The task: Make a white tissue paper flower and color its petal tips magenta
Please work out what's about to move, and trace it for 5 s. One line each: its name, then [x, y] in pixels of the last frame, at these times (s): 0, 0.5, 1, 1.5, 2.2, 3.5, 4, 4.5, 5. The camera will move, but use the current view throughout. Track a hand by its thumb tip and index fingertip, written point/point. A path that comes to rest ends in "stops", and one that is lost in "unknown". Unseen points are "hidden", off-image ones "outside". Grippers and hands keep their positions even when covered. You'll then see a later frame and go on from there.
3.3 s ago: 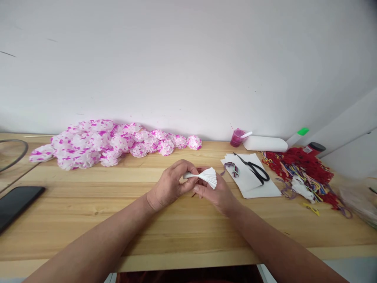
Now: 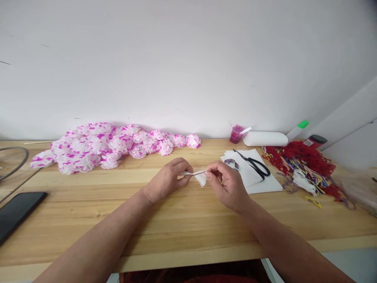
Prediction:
white pleated tissue paper: [196, 175] [202, 189] [198, 173] [193, 167] [192, 166] [194, 170] [198, 178] [205, 187] [198, 169]
short dark red string: [199, 173] [203, 178] [196, 171] [192, 174] [191, 175] [194, 173] [199, 176] [204, 182] [196, 171]
left hand: [187, 175]/[192, 174] [198, 187]/[200, 187] [195, 173]/[193, 172] [187, 168]/[188, 167] [189, 167]/[188, 167] [189, 171]/[190, 171] [193, 177]/[195, 177] [203, 184]/[200, 185] [195, 171]/[193, 172]
right hand: [208, 174]/[206, 176] [208, 168]/[208, 171] [202, 179]/[202, 180] [198, 186]/[196, 188] [196, 187]/[195, 193] [200, 186]/[197, 189] [211, 174]/[211, 181] [206, 170]/[209, 173] [197, 176]/[198, 176]

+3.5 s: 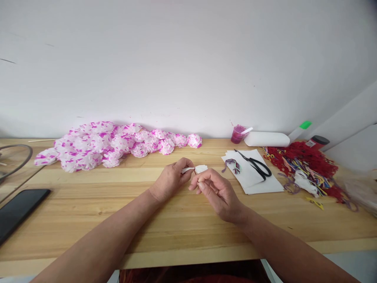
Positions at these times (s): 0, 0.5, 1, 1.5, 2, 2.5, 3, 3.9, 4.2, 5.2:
white pleated tissue paper: [196, 169] [199, 178] [207, 186] [200, 168] [199, 170] [201, 177] [199, 179] [201, 180] [201, 180] [197, 191]
short dark red string: [196, 172] [201, 175] [205, 182] [197, 171] [198, 173] [199, 175] [196, 183] [205, 181] [208, 180] [203, 176]
left hand: [191, 171]/[191, 170] [194, 176]/[196, 177] [204, 183]/[201, 184] [196, 170]/[194, 172] [195, 171]/[195, 171] [200, 177]/[200, 171] [199, 177]/[198, 178] [197, 177]/[199, 177] [201, 180]/[199, 180] [202, 182]/[199, 180]
right hand: [202, 185]/[199, 188] [213, 174]/[213, 180] [208, 170]/[210, 172] [198, 175]/[200, 175] [198, 175]/[198, 176] [201, 182]/[200, 178] [198, 184]/[201, 185] [200, 174]/[204, 180] [205, 167]/[209, 177] [205, 168]/[209, 180]

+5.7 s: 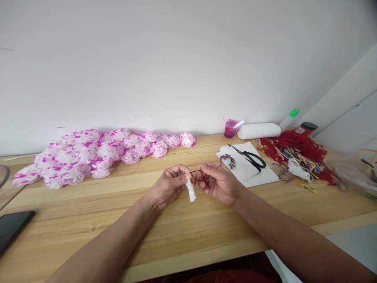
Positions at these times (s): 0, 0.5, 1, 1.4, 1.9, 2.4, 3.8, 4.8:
white pleated tissue paper: [190, 188] [192, 190] [194, 195] [190, 190] [190, 191] [193, 190] [192, 193] [179, 186]
short dark red string: [195, 172] [198, 176] [197, 180] [193, 174] [193, 180] [192, 179] [192, 181] [186, 182]
left hand: [193, 176]/[189, 176] [195, 179]/[196, 179] [201, 188]/[197, 184] [195, 180]/[190, 180] [194, 181]/[187, 180] [195, 182]/[188, 180] [193, 180]/[187, 180] [184, 169]/[180, 169]
right hand: [201, 166]/[202, 174] [201, 164]/[203, 176] [198, 171]/[203, 178] [193, 181]/[190, 173] [194, 188]/[195, 190] [192, 182]/[192, 179] [194, 182]/[199, 180] [194, 193]/[196, 193]

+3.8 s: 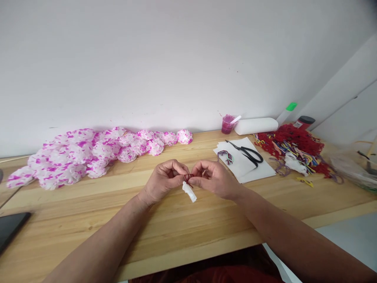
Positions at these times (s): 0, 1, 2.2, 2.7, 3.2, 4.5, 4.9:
white pleated tissue paper: [188, 189] [175, 183] [177, 184] [179, 181] [178, 188] [188, 191] [194, 189]
short dark red string: [188, 178] [182, 179] [181, 180] [184, 179] [185, 179] [185, 179] [196, 185]
left hand: [189, 177]/[184, 177] [179, 166]/[176, 167] [182, 163]/[175, 165] [178, 159]/[174, 162] [189, 170]/[180, 167] [191, 181]/[182, 180] [191, 181]/[184, 180]
right hand: [190, 179]/[196, 177] [190, 189]/[192, 190] [194, 193]/[195, 201] [195, 182]/[191, 185] [193, 178]/[195, 181] [188, 187]/[191, 184] [191, 175]/[192, 174]

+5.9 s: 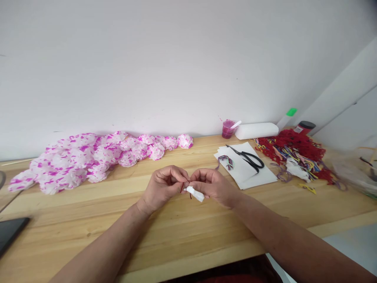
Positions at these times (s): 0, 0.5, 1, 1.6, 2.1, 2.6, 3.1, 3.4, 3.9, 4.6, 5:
white pleated tissue paper: [193, 192] [192, 191] [191, 192] [186, 187] [186, 185] [190, 177] [193, 173] stops
short dark red string: [189, 189] [190, 183] [188, 188] [196, 200] [183, 181] [189, 177] [190, 180] [191, 182] [192, 176] [190, 176] [190, 181]
left hand: [189, 183]/[182, 184] [187, 182]/[181, 182] [187, 182]/[182, 182] [182, 172]/[178, 173] [184, 169]/[178, 171] [177, 162]/[182, 165] [186, 172]/[183, 165] [188, 174]/[186, 168] [185, 171]/[183, 171] [183, 169]/[181, 170] [180, 167]/[182, 161]
right hand: [190, 183]/[193, 184] [191, 183]/[193, 183] [192, 184]/[192, 181] [190, 190]/[195, 190] [190, 195]/[192, 197] [190, 177]/[194, 177] [190, 177]/[191, 163] [190, 178]/[192, 175] [189, 175]/[193, 175] [190, 178]/[194, 174] [192, 175]/[192, 174]

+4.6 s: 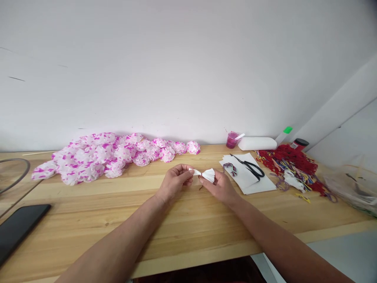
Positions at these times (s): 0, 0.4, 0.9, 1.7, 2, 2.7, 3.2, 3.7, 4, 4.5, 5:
white pleated tissue paper: [201, 174] [202, 175] [201, 176] [203, 177] [203, 175] [205, 181] [202, 182] [202, 181] [200, 180] [202, 184] [206, 179]
left hand: [197, 170]/[193, 171] [194, 168]/[195, 164] [198, 175]/[198, 176] [197, 173]/[195, 170] [198, 171]/[194, 175] [197, 170]/[196, 181] [199, 174]/[197, 183] [198, 174]/[197, 180] [198, 173]/[197, 179] [201, 175]/[201, 182] [203, 181]/[208, 179]
right hand: [200, 179]/[203, 177] [203, 177]/[202, 176] [202, 179]/[201, 178] [202, 178]/[202, 179] [203, 178]/[204, 177] [204, 173]/[205, 176] [202, 175]/[205, 177] [203, 173]/[204, 174] [206, 171]/[209, 172] [202, 179]/[202, 179] [205, 177]/[205, 175]

